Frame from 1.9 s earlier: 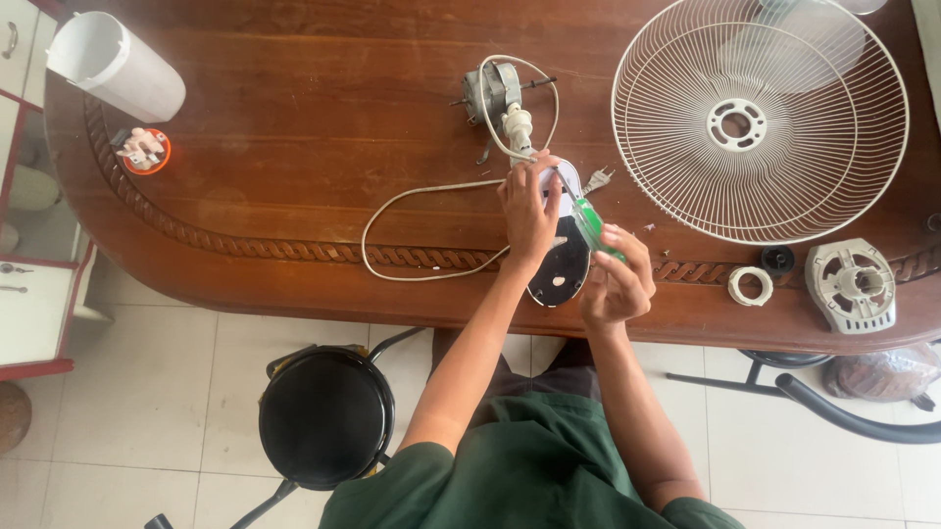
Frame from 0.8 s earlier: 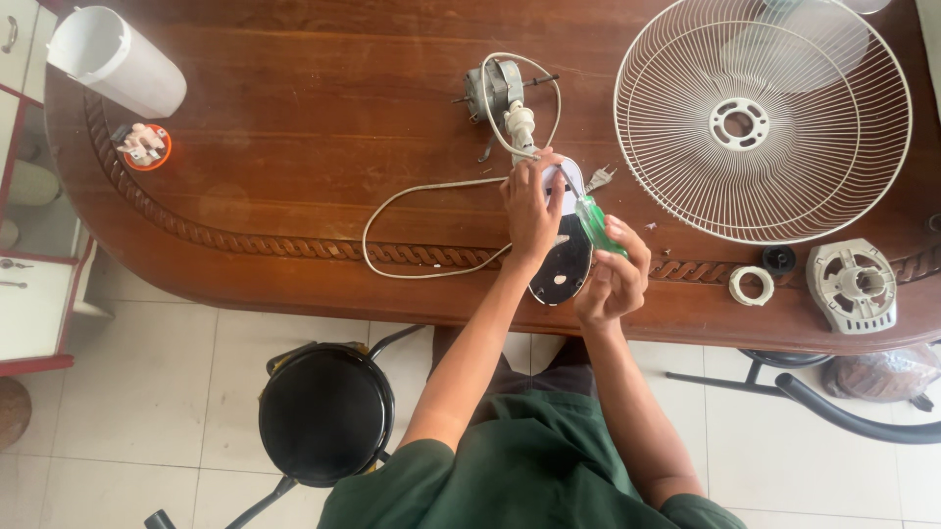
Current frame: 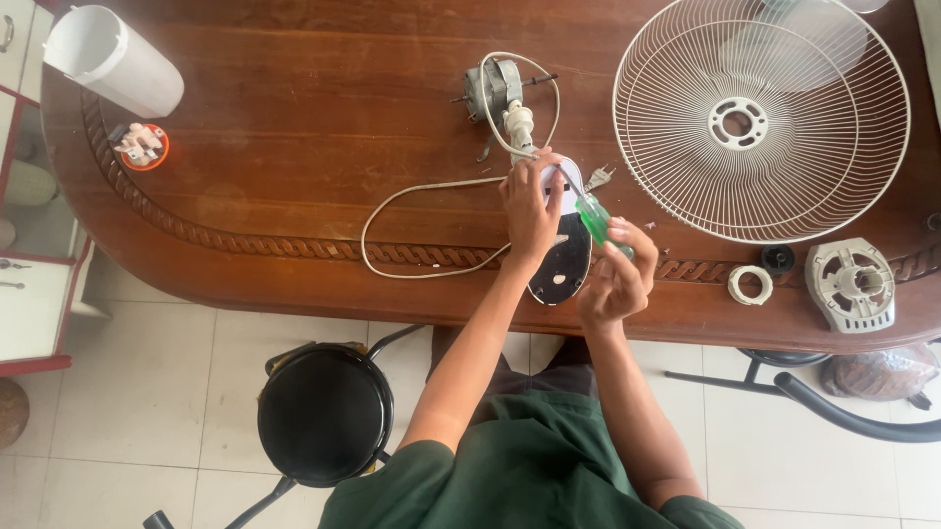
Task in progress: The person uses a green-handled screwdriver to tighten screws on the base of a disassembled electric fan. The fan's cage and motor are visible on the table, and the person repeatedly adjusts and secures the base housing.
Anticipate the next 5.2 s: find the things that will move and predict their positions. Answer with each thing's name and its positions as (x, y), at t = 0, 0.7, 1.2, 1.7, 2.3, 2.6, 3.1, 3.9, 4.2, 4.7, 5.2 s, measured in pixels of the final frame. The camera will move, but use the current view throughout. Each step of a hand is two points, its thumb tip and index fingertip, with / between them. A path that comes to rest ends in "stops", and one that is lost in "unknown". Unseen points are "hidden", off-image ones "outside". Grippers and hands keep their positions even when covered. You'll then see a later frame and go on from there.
green-handled screwdriver: (590, 210) (589, 211) (591, 212) (590, 212) (593, 213) (594, 216) (594, 213) (694, 244) (696, 285) (664, 289) (644, 286)
right hand: (603, 251)/(605, 243) (590, 251)/(600, 251) (613, 265)/(606, 248) (593, 251)/(601, 253) (603, 259)/(629, 245) (600, 262)/(625, 249) (603, 259)/(636, 250) (761, 285)/(788, 267) (753, 309)/(770, 297) (713, 304)/(723, 289) (684, 302)/(692, 293)

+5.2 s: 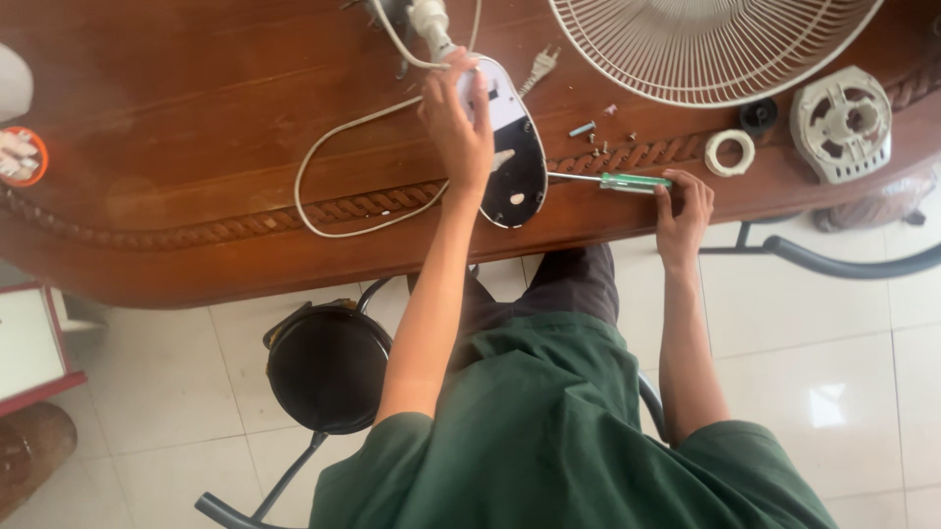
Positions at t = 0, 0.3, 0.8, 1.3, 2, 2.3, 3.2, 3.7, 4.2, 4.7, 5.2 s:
left hand: (481, 77)/(472, 60) (476, 76)/(462, 53) (473, 83)/(446, 54) (474, 77)/(461, 50) (470, 75)/(460, 47) stops
right hand: (656, 187)/(664, 175) (650, 163)/(658, 152) (472, 82)/(483, 51) (467, 78)/(484, 62) (470, 71)/(476, 56) stops

